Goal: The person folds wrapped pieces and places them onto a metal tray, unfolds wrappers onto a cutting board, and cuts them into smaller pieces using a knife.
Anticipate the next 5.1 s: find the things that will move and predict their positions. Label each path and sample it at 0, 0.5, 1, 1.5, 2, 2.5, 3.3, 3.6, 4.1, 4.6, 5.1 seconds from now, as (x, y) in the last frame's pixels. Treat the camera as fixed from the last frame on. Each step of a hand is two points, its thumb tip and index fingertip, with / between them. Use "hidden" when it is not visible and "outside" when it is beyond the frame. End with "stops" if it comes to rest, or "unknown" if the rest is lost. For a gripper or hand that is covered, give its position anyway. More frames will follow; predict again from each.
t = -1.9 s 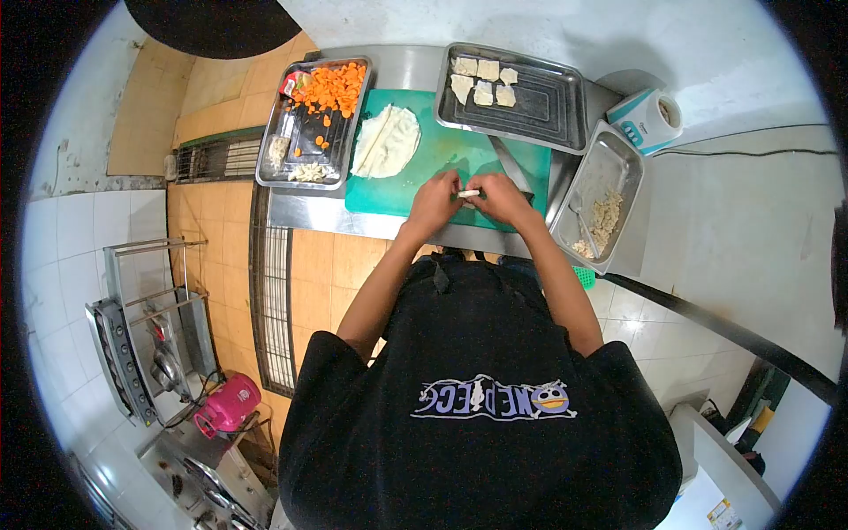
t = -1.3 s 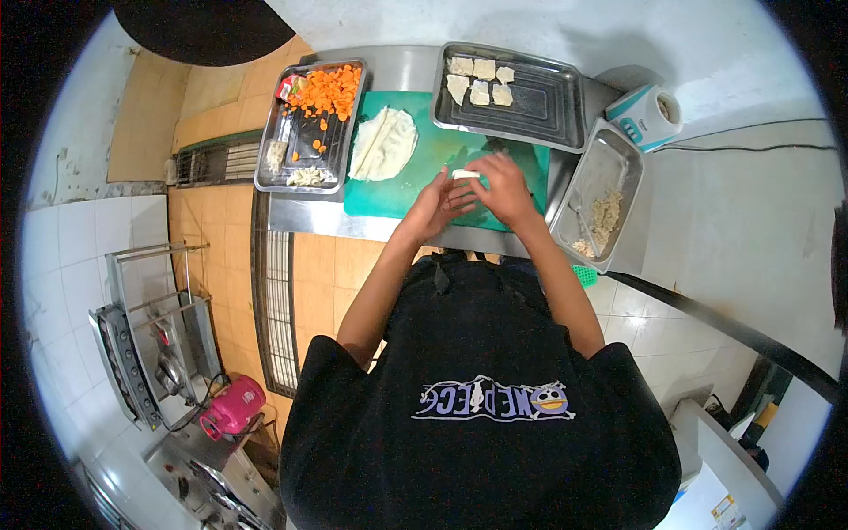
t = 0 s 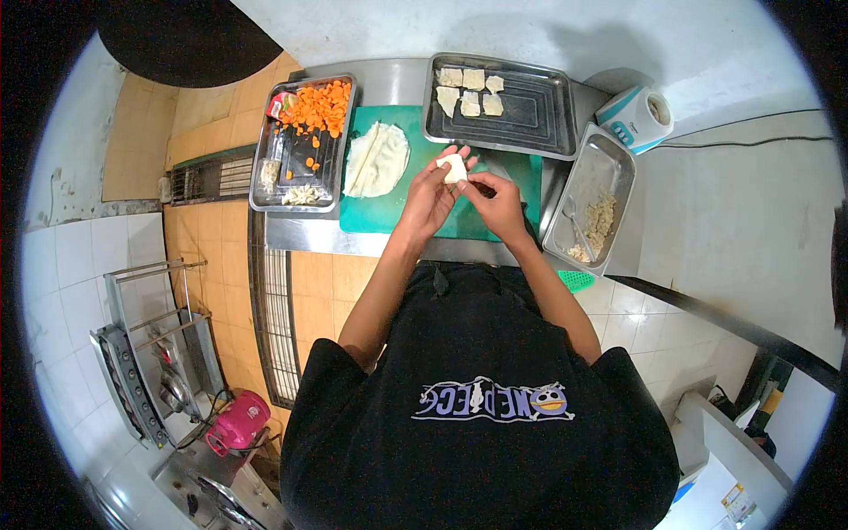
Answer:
folded pale dough parcel: (453, 168) (454, 168) (460, 156) (465, 129) (469, 114) (465, 118) (450, 127) stops
left hand: (447, 162)/(456, 147) (446, 161)/(457, 149) (453, 151)/(466, 141) (464, 133)/(470, 123) (468, 115)/(471, 107) (465, 119)/(457, 102) (443, 120)/(443, 107) (434, 109)/(432, 99) (410, 111)/(407, 106) (452, 182)/(456, 190) (463, 216)/(464, 217)
right hand: (458, 186)/(463, 180) (461, 181)/(462, 170) (462, 166)/(460, 156) (469, 136)/(471, 126) (476, 113)/(473, 107) (469, 116)/(469, 114) (449, 124)/(453, 125) (450, 126)/(453, 128) (464, 116)/(471, 119) (473, 194)/(480, 207) (472, 230)/(475, 216)

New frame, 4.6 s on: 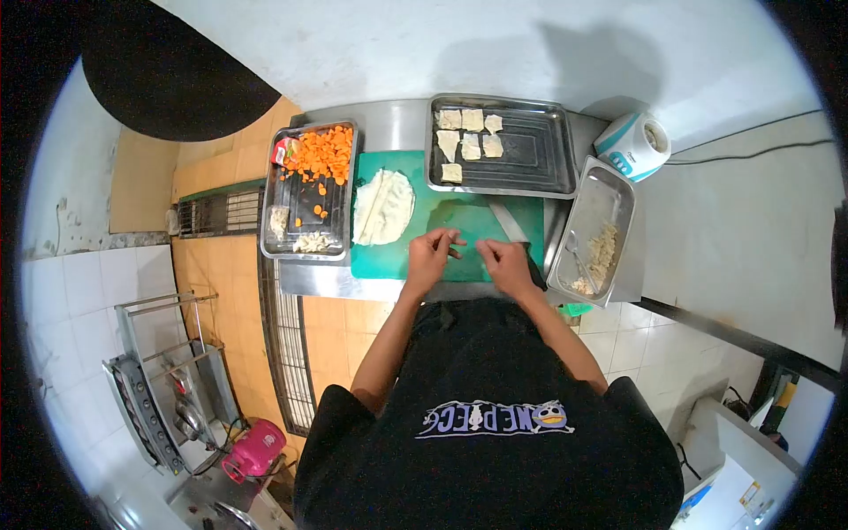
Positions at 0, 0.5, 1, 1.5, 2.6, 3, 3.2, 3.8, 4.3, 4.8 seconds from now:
left hand: (458, 232)/(461, 238) (469, 263)/(470, 262) (424, 271)/(424, 254) (434, 277)/(406, 248) (431, 254)/(420, 223) (446, 280)/(419, 250) (462, 268)/(441, 233) (427, 255)/(438, 229) (457, 268)/(445, 240) (458, 264)/(447, 240)
right hand: (478, 243)/(485, 253) (479, 276)/(480, 263) (493, 256)/(494, 233) (437, 272)/(445, 221) (457, 285)/(444, 261) (451, 258)/(442, 229) (458, 249)/(452, 221) (458, 243)/(445, 227) (460, 265)/(450, 239) (468, 261)/(457, 237)

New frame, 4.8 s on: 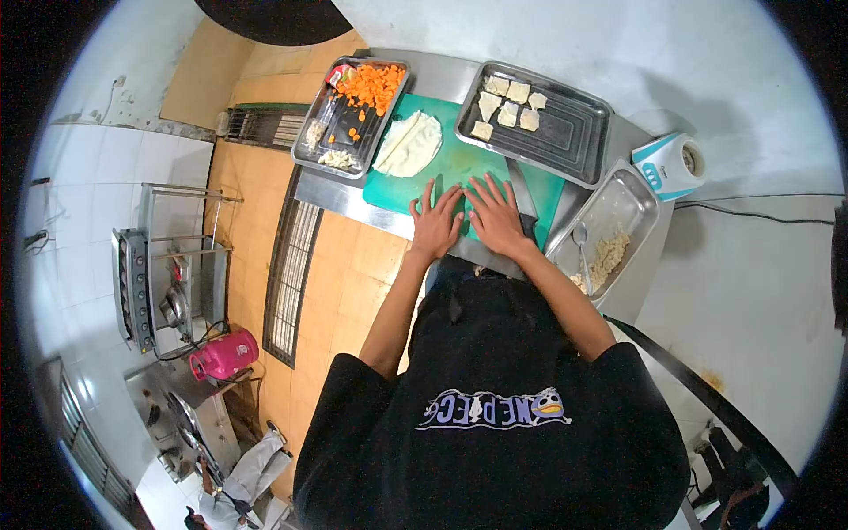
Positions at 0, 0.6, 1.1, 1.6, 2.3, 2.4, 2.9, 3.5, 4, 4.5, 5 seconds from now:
left hand: (461, 215)/(458, 189) (449, 207)/(442, 180) (456, 218)/(452, 190) (452, 210)/(453, 183) (453, 214)/(447, 186) (451, 212)/(444, 185) (443, 207)/(431, 182) (459, 213)/(445, 185) (443, 212)/(432, 184) unknown

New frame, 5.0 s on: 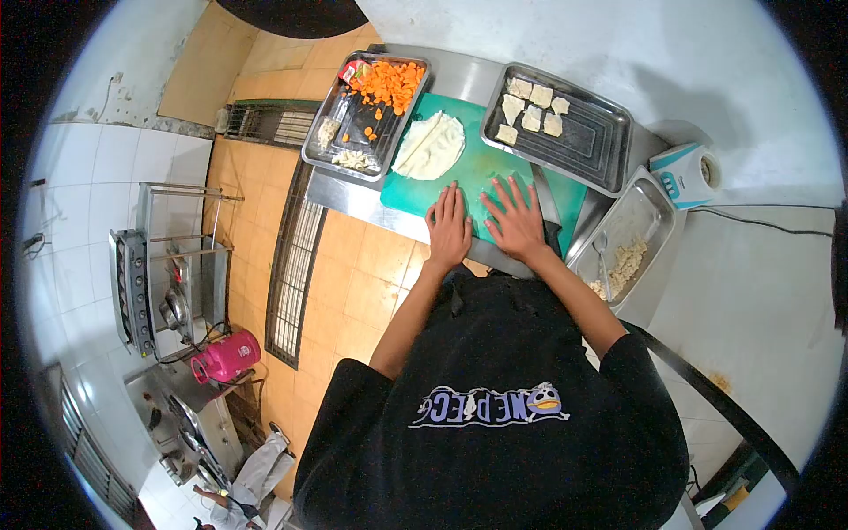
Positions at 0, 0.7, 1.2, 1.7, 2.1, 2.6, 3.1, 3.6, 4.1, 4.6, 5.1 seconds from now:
left hand: (469, 218)/(457, 189) (467, 220)/(468, 195) (473, 226)/(469, 198) (482, 231)/(461, 198) (498, 216)/(476, 178) (485, 225)/(466, 191) (481, 228)/(466, 196) (486, 230)/(474, 197) (479, 229)/(467, 198) stops
right hand: (487, 220)/(483, 194) (483, 227)/(477, 197) (489, 229)/(486, 199) (500, 212)/(498, 187) (508, 221)/(510, 194) (489, 219)/(487, 190) (494, 222)/(486, 199) (493, 226)/(489, 198) (484, 221)/(478, 193) (493, 223)/(491, 193) (489, 232)/(485, 203)

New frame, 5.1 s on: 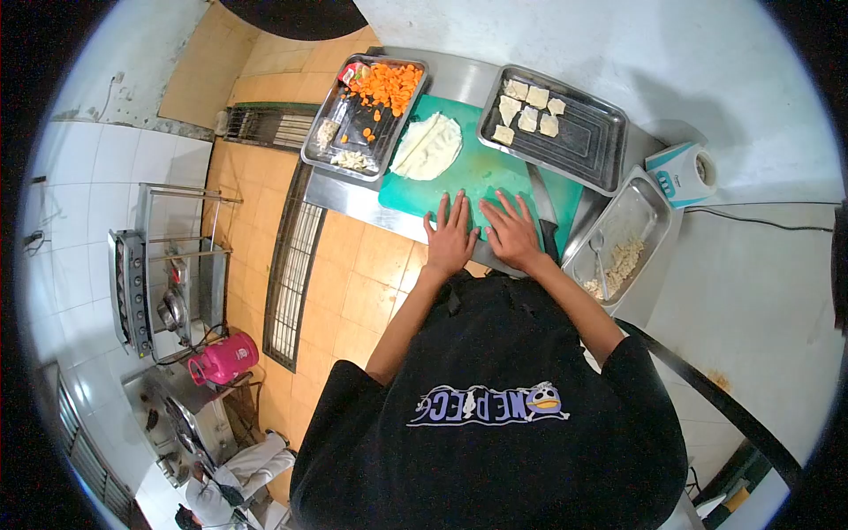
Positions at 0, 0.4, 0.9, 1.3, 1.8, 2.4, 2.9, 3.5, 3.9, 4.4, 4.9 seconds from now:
right hand: (486, 232)/(481, 202) (486, 229)/(475, 204) (491, 221)/(487, 194) (498, 221)/(496, 194) (490, 224)/(485, 198) (495, 232)/(495, 203) (494, 229)/(489, 204) (505, 221)/(501, 207) stops

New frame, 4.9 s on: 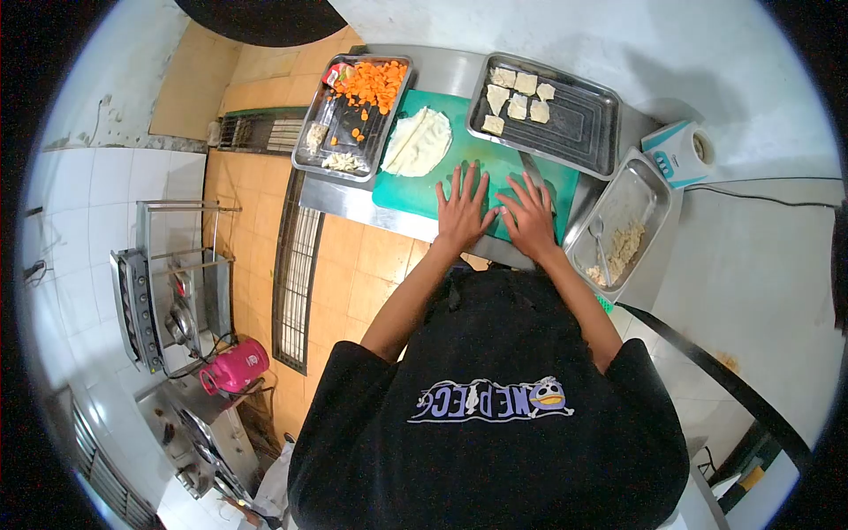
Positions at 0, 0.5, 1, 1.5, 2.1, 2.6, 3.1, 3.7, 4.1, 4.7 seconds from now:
left hand: (497, 208)/(485, 173) (470, 228)/(458, 197) (463, 221)/(445, 192) (460, 215)/(443, 189) (457, 180)/(472, 189) (436, 165)/(443, 167) (434, 150)/(441, 157) (418, 127)/(427, 133) (405, 126)/(414, 129) (392, 134)/(402, 131)
right hand: (503, 209)/(499, 196) (504, 210)/(499, 197) (481, 202)/(471, 195) (475, 186)/(475, 183) (467, 183)/(460, 174) (442, 163)/(438, 150) (438, 149)/(434, 142) (423, 115)/(427, 113) (450, 96)/(448, 92) (451, 83)/(466, 86)

